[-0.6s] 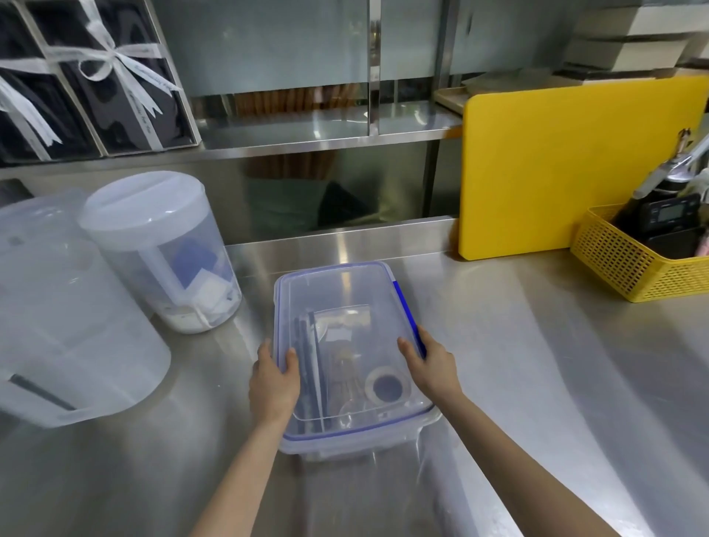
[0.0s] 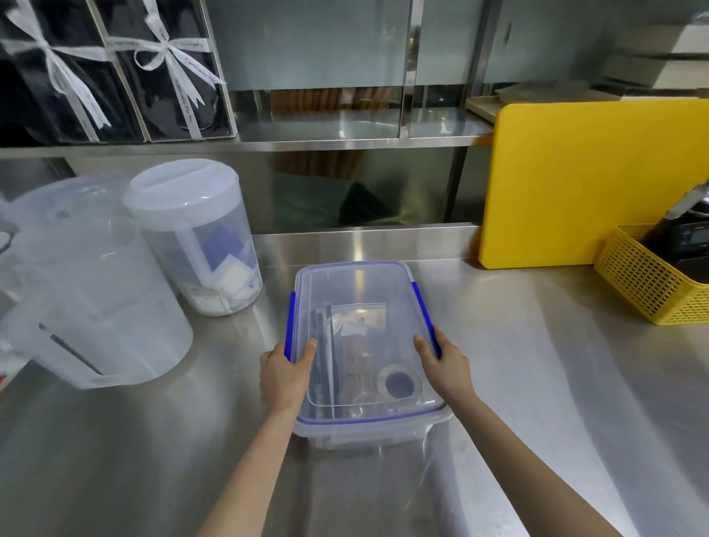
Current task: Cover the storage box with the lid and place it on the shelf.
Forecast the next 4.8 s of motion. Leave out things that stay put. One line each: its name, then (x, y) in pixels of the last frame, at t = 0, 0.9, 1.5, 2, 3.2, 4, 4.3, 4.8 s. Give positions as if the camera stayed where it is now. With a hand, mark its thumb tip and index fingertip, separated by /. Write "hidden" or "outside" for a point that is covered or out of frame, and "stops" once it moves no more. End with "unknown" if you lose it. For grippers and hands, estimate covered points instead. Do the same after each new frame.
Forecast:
clear plastic storage box with blue-clipped lid: (361, 351) (364, 357) (365, 361) (362, 263) (339, 123) (332, 105) stops
left hand: (314, 339)/(302, 347) (311, 362)/(295, 344) (310, 391)/(311, 380) (298, 281)/(303, 281) (289, 103)/(294, 117) (292, 76)/(292, 91) (294, 70)/(291, 89) (294, 68)/(290, 87)
right hand: (417, 332)/(426, 322) (416, 353)/(432, 336) (422, 386)/(419, 383) (420, 280)/(425, 278) (387, 105)/(388, 117) (376, 74)/(381, 91) stops

